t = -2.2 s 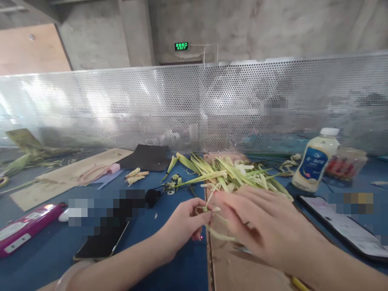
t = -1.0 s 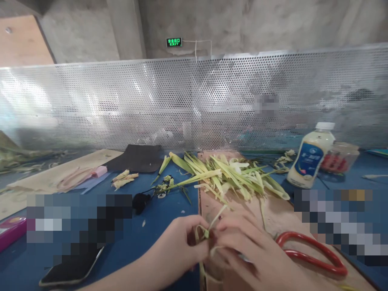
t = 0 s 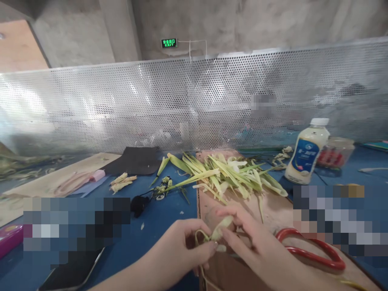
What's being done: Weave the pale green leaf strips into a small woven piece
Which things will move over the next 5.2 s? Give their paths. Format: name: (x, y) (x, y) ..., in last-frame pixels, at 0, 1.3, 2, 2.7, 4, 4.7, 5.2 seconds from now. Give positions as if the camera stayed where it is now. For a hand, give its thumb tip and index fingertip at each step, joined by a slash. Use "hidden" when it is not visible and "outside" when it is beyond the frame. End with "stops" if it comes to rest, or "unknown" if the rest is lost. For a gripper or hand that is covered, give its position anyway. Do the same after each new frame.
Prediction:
pale green woven leaf strips: (213, 238) (209, 243) (208, 243) (205, 246) (206, 239) (209, 232) (202, 226)
left hand: (219, 245)/(215, 251) (204, 255)/(207, 258) (205, 256)/(207, 259) (205, 259)/(204, 262) (220, 250)/(219, 254) (207, 211)/(206, 229) (196, 201)/(199, 220)
right hand: (223, 230)/(217, 221) (217, 243)/(228, 262) (214, 245)/(225, 260) (211, 251)/(214, 255) (224, 251)/(201, 230) (226, 244)/(210, 206) (218, 251)/(205, 194)

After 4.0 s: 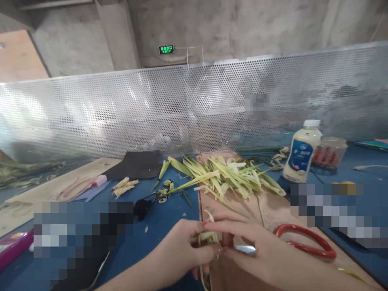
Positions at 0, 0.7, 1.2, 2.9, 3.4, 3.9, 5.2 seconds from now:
pale green woven leaf strips: (209, 238) (212, 231) (205, 225) (209, 221) (205, 225) (204, 223) (201, 225)
left hand: (222, 248)/(222, 252) (209, 211)/(209, 229) (198, 202)/(202, 221) (207, 208)/(202, 226) (195, 202)/(194, 217) (191, 198)/(189, 216) (198, 204)/(195, 214)
right hand: (227, 248)/(204, 229) (228, 242)/(212, 206) (220, 248)/(207, 195) (226, 269)/(212, 200) (231, 270)/(217, 201) (239, 261)/(221, 198) (235, 253)/(219, 203)

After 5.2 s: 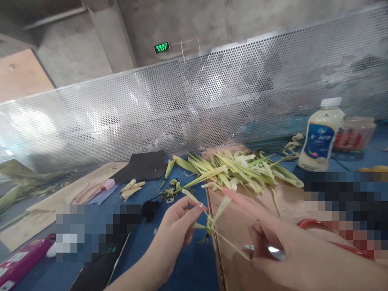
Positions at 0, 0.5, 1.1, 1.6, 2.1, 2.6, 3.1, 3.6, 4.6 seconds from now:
pale green woven leaf strips: (210, 226) (212, 220) (213, 215) (211, 218) (222, 229) (231, 243) (233, 247) (229, 243) (227, 235)
left hand: (204, 204)/(202, 214) (208, 206)/(203, 215) (204, 202)/(196, 216) (199, 196)/(194, 210) (211, 212)/(207, 222) (226, 238)/(216, 221) (242, 252)/(231, 236) (239, 251)/(233, 245) (231, 244)/(224, 234)
right hand: (251, 256)/(229, 201) (247, 244)/(237, 186) (251, 233)/(236, 183) (250, 236)/(235, 184) (235, 243)/(221, 202) (239, 243)/(219, 219) (242, 249)/(221, 219) (239, 243)/(223, 235) (232, 232)/(232, 234)

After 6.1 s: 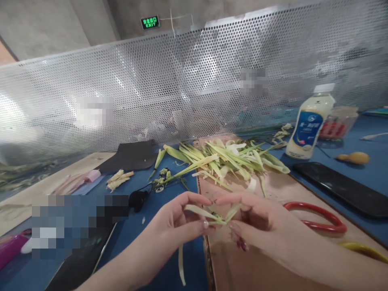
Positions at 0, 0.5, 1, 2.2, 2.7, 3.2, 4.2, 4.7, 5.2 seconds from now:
pale green woven leaf strips: (220, 221) (215, 221) (215, 229) (214, 239) (215, 230) (219, 219) (218, 221) (220, 227) (223, 232)
left hand: (211, 221)/(210, 207) (228, 240)/(217, 222) (227, 246)/(219, 227) (213, 219)/(208, 231) (212, 217)/(210, 215) (209, 220)/(215, 222) (224, 231)/(213, 222) (224, 234)/(214, 227) (228, 243)/(216, 224)
right hand: (223, 224)/(212, 207) (219, 222)/(216, 229) (213, 219)/(227, 241) (217, 251)/(216, 246) (218, 230)/(220, 237) (220, 214)/(222, 220) (218, 209)/(213, 220) (215, 215)/(216, 226) (217, 213)/(217, 222)

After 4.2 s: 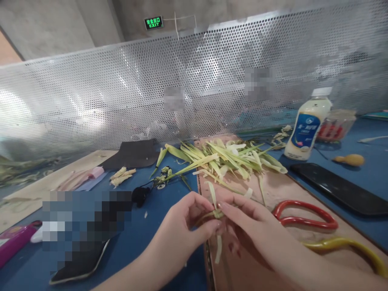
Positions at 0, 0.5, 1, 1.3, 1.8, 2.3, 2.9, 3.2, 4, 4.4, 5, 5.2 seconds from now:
pale green woven leaf strips: (217, 214) (218, 219) (221, 224) (222, 226) (222, 222) (227, 230) (216, 222) (214, 223) (213, 230) (211, 228) (212, 226) (212, 225)
left hand: (222, 223)/(212, 215) (222, 225)/(213, 219) (225, 233)/(215, 217) (224, 238)/(217, 217) (228, 223)/(224, 224) (235, 234)/(233, 230) (217, 211)/(215, 222) (214, 213)/(211, 227) (212, 217)/(212, 232) (211, 213)/(210, 229) (210, 209)/(209, 225) (208, 209)/(209, 225)
right hand: (216, 203)/(212, 214) (214, 209)/(215, 219) (216, 207)/(215, 215) (216, 207)/(216, 217) (217, 213)/(210, 213) (223, 209)/(212, 207) (216, 228)/(211, 194) (214, 237)/(206, 203) (215, 241)/(202, 212) (214, 243)/(201, 210) (214, 242)/(201, 212) (216, 242)/(202, 214)

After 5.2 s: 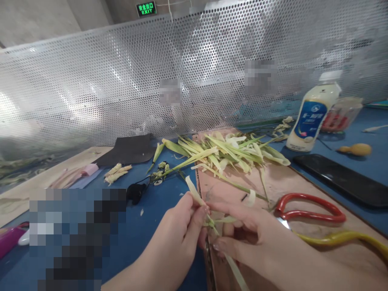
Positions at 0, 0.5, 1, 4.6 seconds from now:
pale green woven leaf strips: (212, 223) (217, 216) (217, 214) (218, 230)
left hand: (208, 206)/(209, 223) (212, 208)/(212, 210) (212, 211)/(211, 208) unknown
right hand: (217, 242)/(200, 211) (212, 229)/(202, 200) (213, 228)/(203, 214) (220, 245)/(214, 236)

